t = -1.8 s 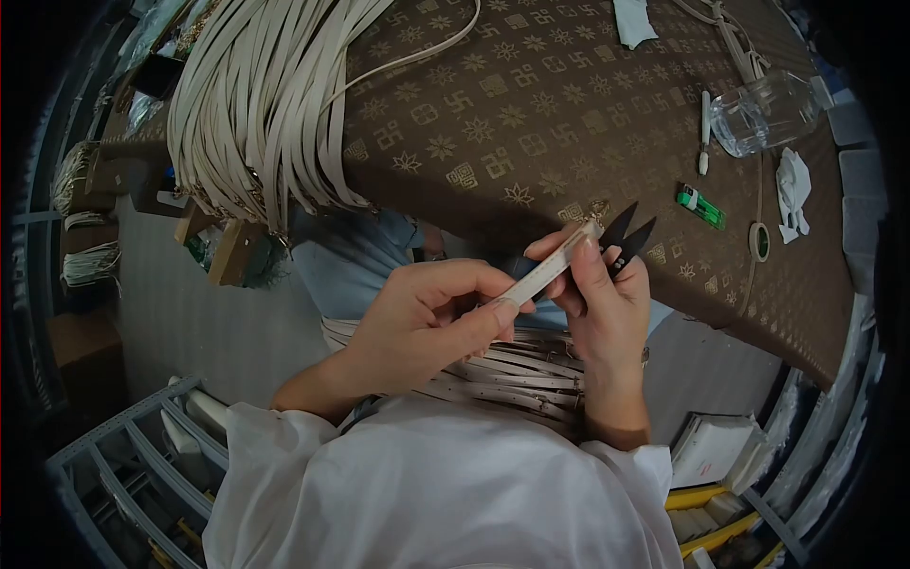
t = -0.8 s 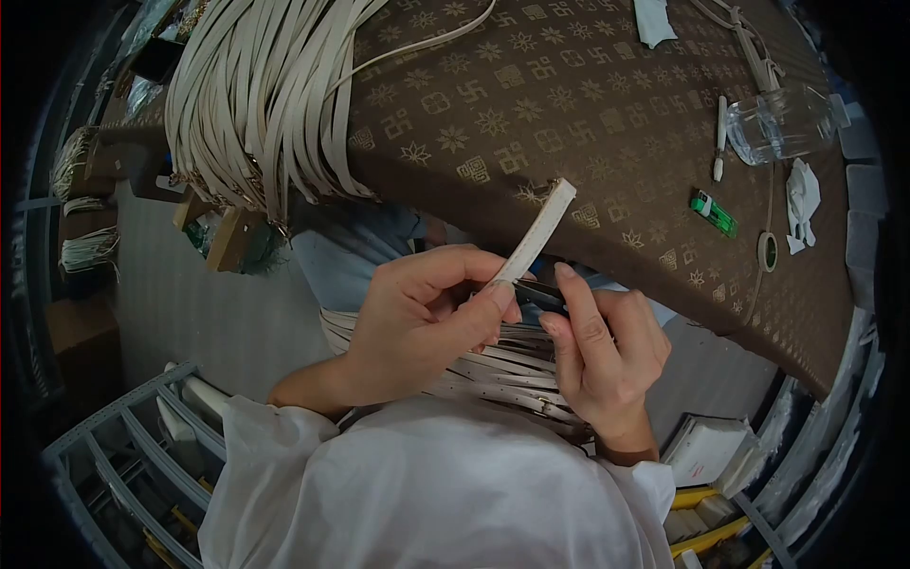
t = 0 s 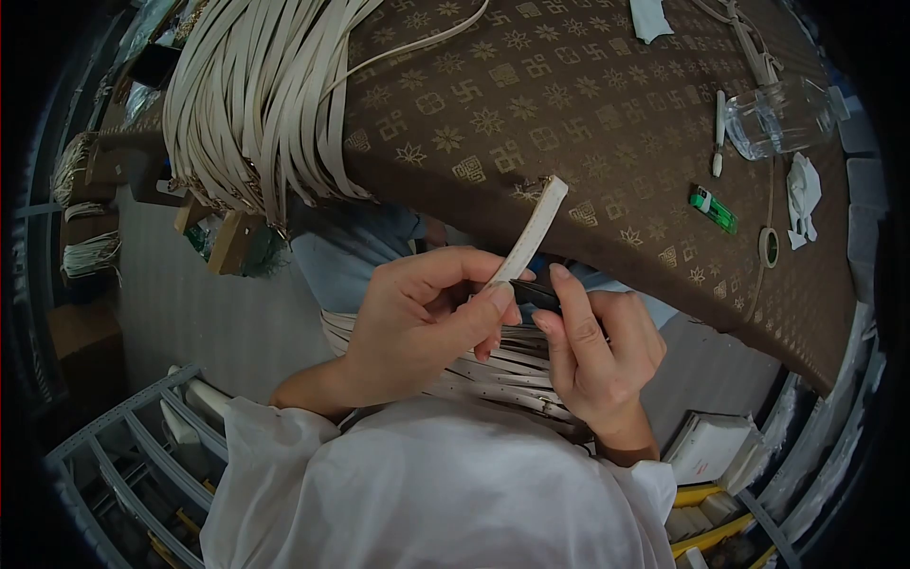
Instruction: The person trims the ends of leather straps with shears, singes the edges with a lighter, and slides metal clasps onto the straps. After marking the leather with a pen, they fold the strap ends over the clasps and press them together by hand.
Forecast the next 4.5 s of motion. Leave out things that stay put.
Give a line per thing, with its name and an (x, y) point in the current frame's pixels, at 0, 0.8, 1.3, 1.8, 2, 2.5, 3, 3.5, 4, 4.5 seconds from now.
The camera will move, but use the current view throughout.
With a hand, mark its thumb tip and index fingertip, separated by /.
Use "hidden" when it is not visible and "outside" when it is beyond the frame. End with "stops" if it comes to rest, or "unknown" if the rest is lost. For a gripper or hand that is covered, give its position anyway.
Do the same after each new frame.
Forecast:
beige leather strap with gold clasp: (523, 250) (546, 269) (550, 279) (545, 256) (544, 256) (547, 257) (567, 282) (565, 273) (562, 288) (574, 281)
black thread shears: (536, 294) (622, 246) (609, 285) (618, 290) (557, 295) (557, 294) (651, 273) (658, 252) (660, 256) (669, 264)
left hand: (502, 301)/(522, 280) (514, 312)/(531, 301) (517, 309)/(528, 306) (518, 300)/(535, 271) (513, 304)/(531, 272) (513, 305)/(530, 276) (547, 320)/(562, 309) (534, 287)/(553, 288) (528, 306)/(560, 301) (535, 303)/(559, 307)
right hand: (543, 315)/(562, 274) (599, 254)/(554, 242) (563, 283)/(552, 282) (596, 290)/(608, 246) (561, 318)/(590, 267) (560, 315)/(584, 274) (605, 269)/(583, 246) (622, 241)/(598, 238) (618, 244)/(607, 252) (625, 243)/(624, 279)

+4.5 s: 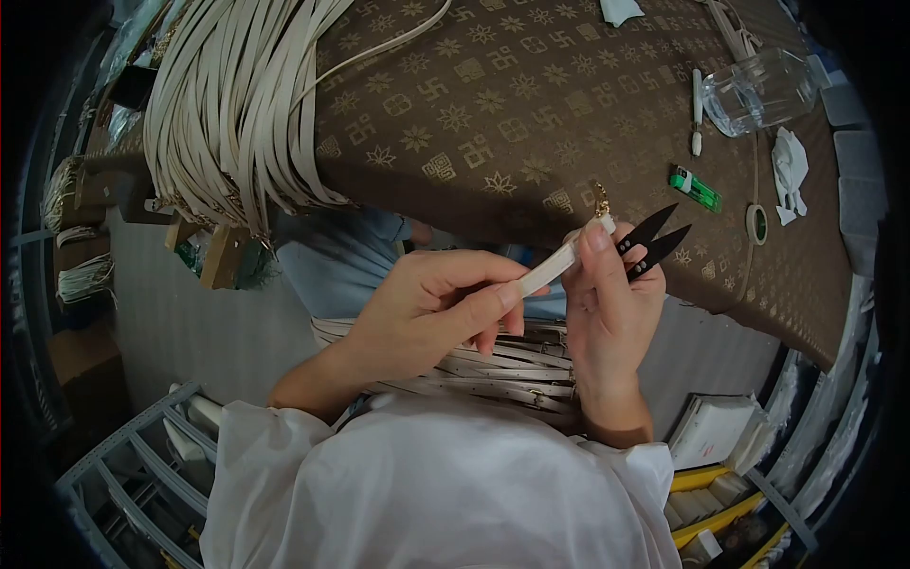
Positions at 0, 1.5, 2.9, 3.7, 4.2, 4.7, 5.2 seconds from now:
beige leather strap with gold clasp: (547, 270) (529, 234) (569, 275) (556, 161) (522, 256) (507, 381) (510, 422)
black thread shears: (646, 246) (526, 277) (652, 260) (743, 202) (740, 213) stops
left hand: (508, 295)/(535, 298) (494, 282)/(507, 263) (518, 317)/(533, 284) (515, 185)/(521, 156) (522, 280)/(516, 253) (498, 390)/(490, 390) (476, 416)/(467, 415)
right hand: (597, 228)/(599, 265) (535, 293)/(554, 255) (621, 248)/(591, 244) (758, 210)/(768, 197) (568, 264)/(566, 229) unknown

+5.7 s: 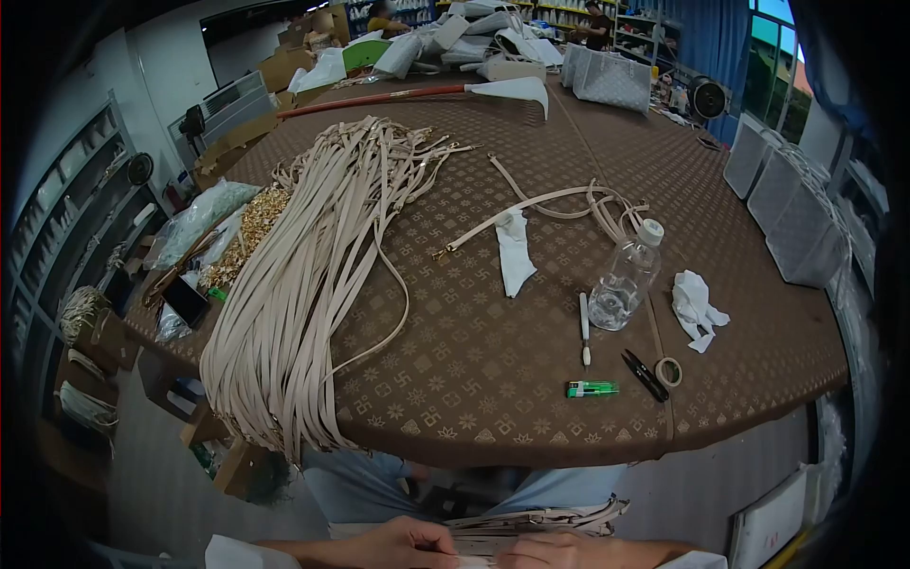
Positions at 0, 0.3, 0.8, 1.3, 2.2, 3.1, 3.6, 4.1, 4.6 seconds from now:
beige leather strap with gold clasp: (473, 562) (469, 546) (467, 531) (465, 515) (475, 414) (467, 415) stops
white marking pen: (584, 327) (584, 327) (584, 327) (584, 327) (565, 368) (496, 416) (477, 434) (488, 421) (492, 419)
left hand: outside (464, 550)/(458, 554) (464, 546)/(458, 553) (464, 522)/(467, 503) (440, 438)/(457, 421) (444, 433)/(443, 428) (445, 435)/(454, 426) (446, 436)/(451, 428) (446, 433)/(439, 429)
right hand: (511, 503)/(512, 488) (479, 495)/(474, 481) (460, 496)/(455, 482) (481, 527)/(481, 510) (540, 375)/(547, 377) (485, 431)/(491, 420) (478, 439)/(481, 429) (482, 436)/(487, 426) (484, 433)/(490, 424)

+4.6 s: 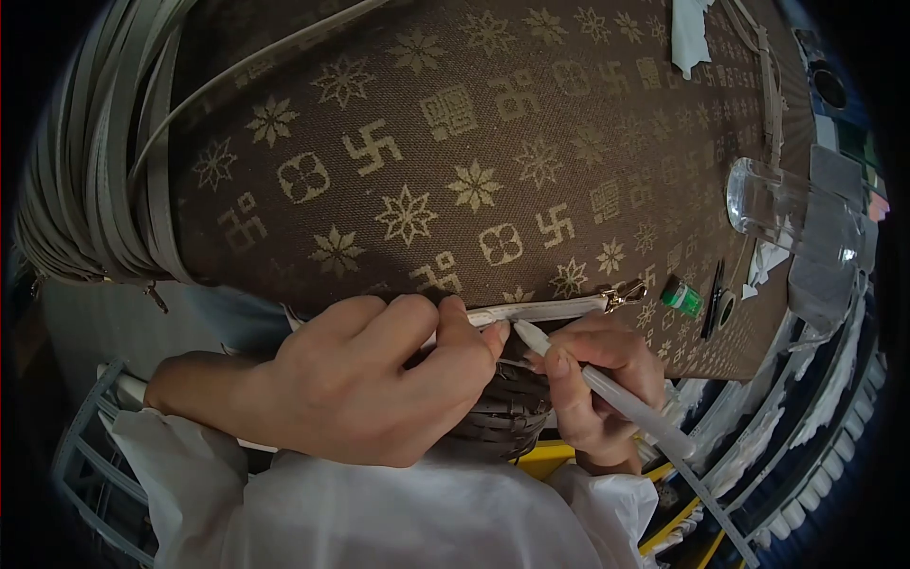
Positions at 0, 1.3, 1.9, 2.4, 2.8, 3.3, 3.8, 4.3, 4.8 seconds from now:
beige leather strap with gold clasp: (526, 310) (529, 312) (534, 310) (542, 315) (505, 460) (369, 519) hidden hidden hidden
white marking pen: (604, 387) (603, 388) (646, 354) (711, 270) (691, 77) stops
beige leather strap with gold clasp: (277, 50) (277, 50) (277, 50) (277, 50) (277, 50) (277, 50) (277, 50) (608, 175) (481, 266)
left hand: (467, 340)/(452, 327) (462, 336)/(457, 330) (451, 339)/(473, 328) (446, 346)/(476, 330) (464, 491)/(484, 429) unknown
right hand: (545, 354)/(569, 350) (550, 355)/(573, 349) (605, 337)/(608, 331) (720, 300)/(685, 281) (597, 457)/(608, 443) (669, 396)/(662, 406) (595, 406)/(598, 393) (610, 518)/(524, 492) (763, 144)/(750, 152)

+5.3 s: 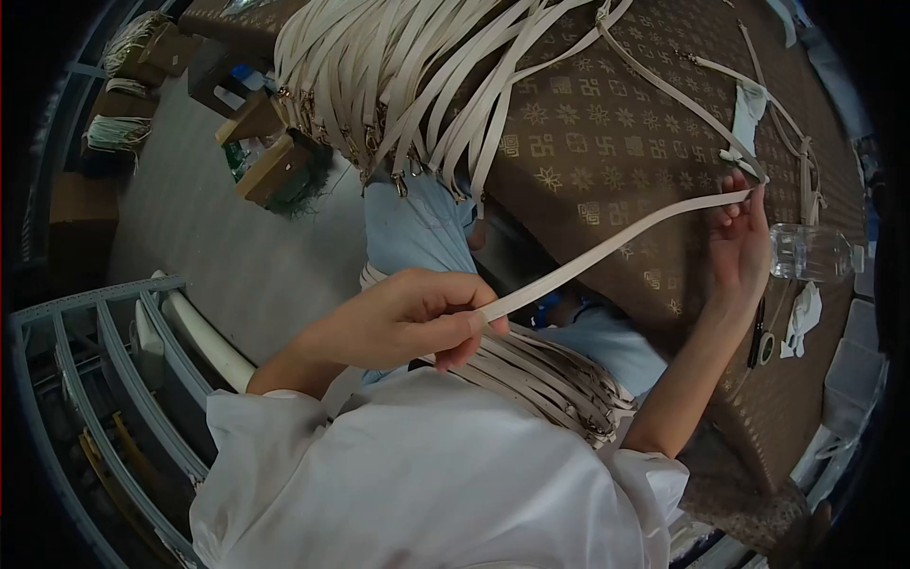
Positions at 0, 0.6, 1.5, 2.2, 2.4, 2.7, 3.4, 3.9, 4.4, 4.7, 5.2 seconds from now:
black thread shears: (756, 334) (756, 334) (756, 334) (757, 322) (751, 323) (758, 329) (670, 273) (628, 260) (626, 257) (702, 297) (774, 357)
beige leather strap with gold clasp: (614, 243) (656, 233) (671, 247) (712, 248) (708, 262) (686, 268) (694, 261) stops
left hand: (482, 324)/(504, 337) (569, 329)/(586, 311) (588, 328)/(605, 309) (650, 239)/(661, 235) (654, 241)/(662, 235) (649, 232)/(655, 232) (649, 239)/(660, 239) (647, 236)/(660, 235) (651, 236)/(660, 237) (652, 236)/(658, 232) (648, 261)/(661, 247)
right hand: (759, 189)/(737, 177) (596, 327)/(598, 318) (608, 329)/(618, 326) (767, 332)/(769, 331) (761, 339)/(767, 335) (773, 333)/(764, 330) (699, 297)/(710, 282) (658, 293)/(679, 275) (652, 292)/(674, 273) (720, 323)/(740, 312) (751, 320)/(764, 311)

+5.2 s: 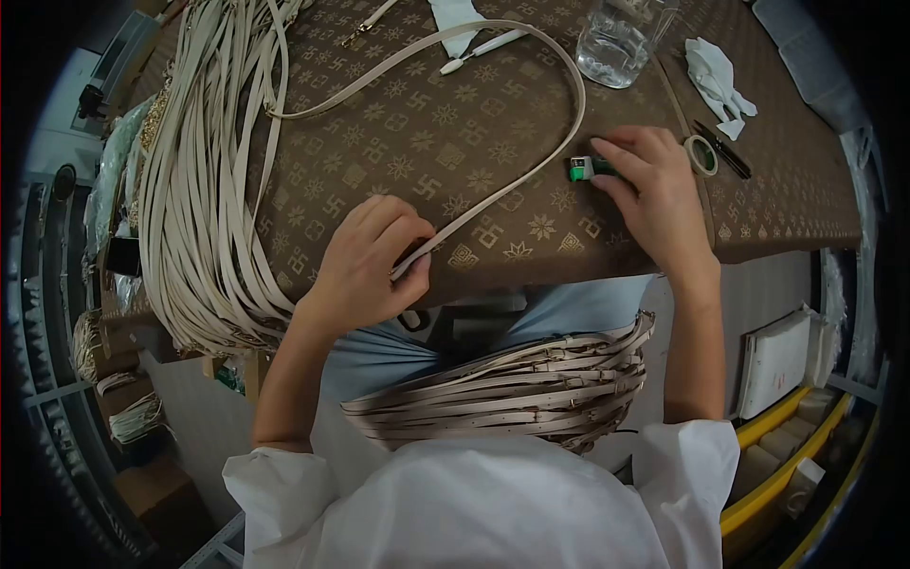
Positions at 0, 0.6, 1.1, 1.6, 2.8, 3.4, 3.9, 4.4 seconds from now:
beige leather strap with gold clasp: (522, 179) (510, 234) (526, 255) (526, 253) (353, 233) (342, 273) (396, 251) (446, 322)
green lighter: (596, 168) (506, 342) (505, 346) (494, 347) (631, 178) stops
left hand: (429, 257)/(422, 237) (424, 328)/(441, 318) (456, 342)/(457, 326) (454, 340)/(453, 327) (323, 366)/(346, 355) (302, 358)/(330, 336) (374, 362)/(398, 349) (423, 360)/(449, 351)
right hand: (624, 165)/(624, 142) (512, 332)/(484, 341) (512, 307)/(494, 362) (502, 315)/(488, 359) (348, 306)/(353, 336) (354, 239)/(331, 262) (379, 296)/(380, 296) (464, 273)/(463, 279)

